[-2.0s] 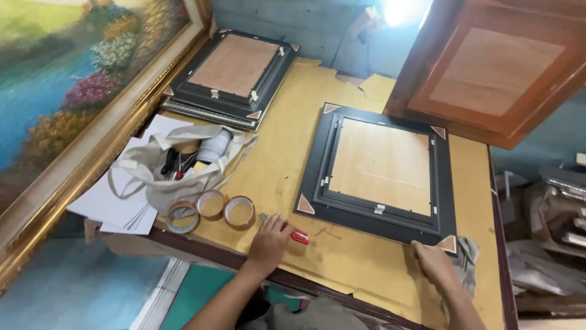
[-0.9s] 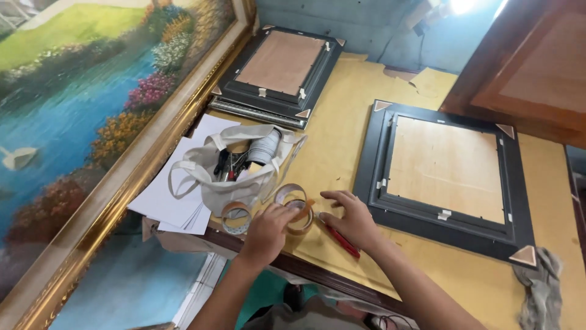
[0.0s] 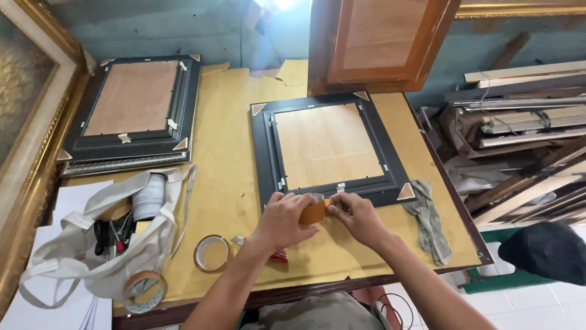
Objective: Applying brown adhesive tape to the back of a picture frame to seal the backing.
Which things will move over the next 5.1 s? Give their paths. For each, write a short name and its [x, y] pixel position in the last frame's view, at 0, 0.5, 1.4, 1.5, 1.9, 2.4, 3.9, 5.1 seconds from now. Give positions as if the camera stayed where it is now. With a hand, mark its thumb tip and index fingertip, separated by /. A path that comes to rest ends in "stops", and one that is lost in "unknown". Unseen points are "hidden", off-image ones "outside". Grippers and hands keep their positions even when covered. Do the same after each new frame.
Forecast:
brown adhesive tape roll: [311, 209] [302, 197] [254, 196] [255, 200] [261, 206] [264, 201] stops
left hand: [315, 228]/[315, 206] [295, 214]/[302, 195] [266, 205]/[260, 206] [269, 208]/[262, 209] [275, 209]/[258, 190] [279, 214]/[261, 186] [283, 210]/[261, 182] [279, 212]/[258, 182]
right hand: [329, 210]/[328, 207] [332, 195]/[335, 196] [396, 187]/[400, 183] [397, 187]/[402, 184] [399, 189]/[403, 184] [401, 186]/[407, 173] [402, 176]/[403, 166] [405, 183]/[410, 172]

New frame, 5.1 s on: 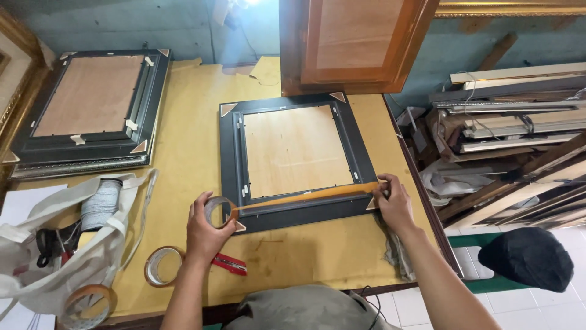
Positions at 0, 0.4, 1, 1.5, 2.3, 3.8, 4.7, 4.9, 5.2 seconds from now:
left hand: [234, 225]/[211, 192] [235, 223]/[210, 189] [233, 233]/[211, 200] [232, 222]/[207, 187] [233, 224]/[208, 189] [225, 223]/[205, 191] [224, 240]/[208, 203] [223, 233]/[205, 201] [222, 222]/[204, 190]
right hand: [373, 193]/[379, 181] [372, 192]/[377, 179] [374, 198]/[378, 188] [370, 191]/[377, 179] [359, 181]/[362, 168] [363, 190]/[361, 180] stops

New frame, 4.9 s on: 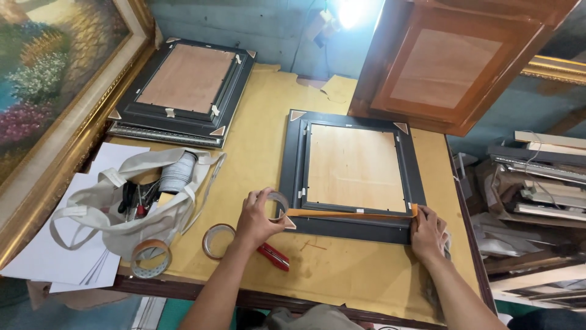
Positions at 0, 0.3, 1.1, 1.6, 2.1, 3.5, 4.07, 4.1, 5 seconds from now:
brown adhesive tape roll: [276, 206] [277, 195] [276, 201] [277, 196] [277, 197] [274, 195] stops
red utility knife: [272, 255] [272, 255] [272, 255] [272, 255] [272, 255] [272, 255] [269, 250] [267, 248] [305, 241]
left hand: [284, 223]/[274, 190] [283, 213]/[273, 180] [282, 219]/[274, 188] [283, 213]/[269, 182] [280, 215]/[268, 183] [279, 210]/[265, 183] [266, 211]/[253, 175] [264, 211]/[253, 175] [278, 212]/[265, 180]
right hand: [414, 218]/[414, 210] [414, 218]/[414, 209] [414, 216]/[414, 209] [415, 216]/[413, 206] [314, 219]/[319, 187] [294, 204]/[311, 193] [267, 243]/[273, 226] [260, 251]/[267, 230] [296, 237]/[293, 239]

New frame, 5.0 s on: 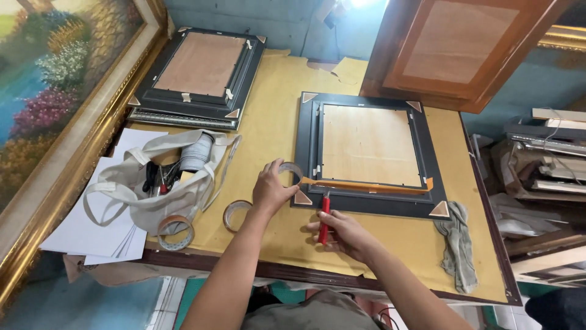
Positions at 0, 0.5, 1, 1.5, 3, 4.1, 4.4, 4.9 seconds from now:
brown adhesive tape roll: [289, 176] [290, 176] [268, 177] [263, 184] stops
red utility knife: [324, 219] [315, 212] [318, 208] [348, 215] [345, 211] [442, 180] [443, 181] [436, 177]
left hand: [297, 191]/[283, 161] [298, 191]/[283, 162] [278, 189]/[262, 165] [305, 191]/[302, 177] [318, 173]/[315, 173] [332, 180]/[317, 173] stops
right hand: [317, 212]/[313, 216] [308, 198]/[304, 209] [313, 211]/[310, 207] [350, 222]/[348, 204] [347, 213]/[348, 204] [430, 183]/[432, 182] [423, 188]/[426, 183] [422, 175]/[428, 183]

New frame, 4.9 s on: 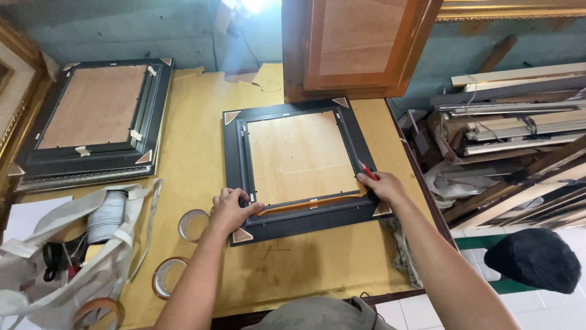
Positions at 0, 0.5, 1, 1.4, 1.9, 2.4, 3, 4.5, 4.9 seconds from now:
red utility knife: [370, 173] [370, 189] [369, 180] [362, 211] [353, 261] [365, 262] stops
grey cloth rag: [404, 252] [404, 252] [404, 252] [404, 252] [404, 252] [408, 249] [394, 221] [326, 216] [352, 203]
left hand: [263, 205]/[248, 203] [261, 221]/[257, 214] [258, 205]/[249, 198] [254, 205]/[247, 196] [260, 208]/[247, 195] [258, 242]/[245, 219] [269, 243]/[245, 222] [268, 252]/[251, 214] [266, 255]/[250, 214]
right hand: [354, 177]/[364, 182] [353, 201]/[358, 193] [356, 187]/[363, 183] [360, 223]/[363, 210] [367, 255]/[358, 244] [387, 230]/[390, 211] [411, 196]/[403, 203] [323, 206]/[324, 203] [348, 201]/[350, 195]

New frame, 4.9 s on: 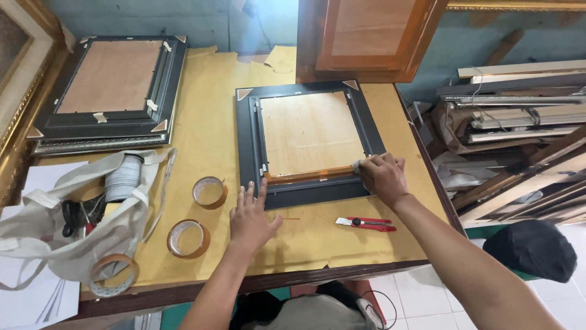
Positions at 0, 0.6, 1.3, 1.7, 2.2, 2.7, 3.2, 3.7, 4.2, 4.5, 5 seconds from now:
brown adhesive tape roll: [210, 192] [210, 192] [210, 192] [209, 188] [226, 187] [260, 169] [237, 161] [250, 172] [253, 172] stops
grey cloth rag: [363, 171] [272, 178] [367, 187] [370, 202] [350, 206] stops
left hand: [278, 218]/[264, 179] [269, 221]/[262, 179] [283, 210]/[265, 176] [225, 192]/[215, 181] [234, 198]/[235, 191] [262, 181]/[262, 171] [238, 168]/[239, 152] [264, 174]/[259, 153] [270, 173]/[264, 154] stops
right hand: [358, 172]/[359, 167] [278, 182]/[280, 180] [362, 184]/[364, 173] [307, 209]/[303, 205] [265, 190]/[261, 180] [273, 169]/[274, 165] [369, 141]/[370, 144] [374, 156]/[377, 157] [372, 158]/[376, 159] [374, 157]/[379, 155] [369, 165]/[372, 154]

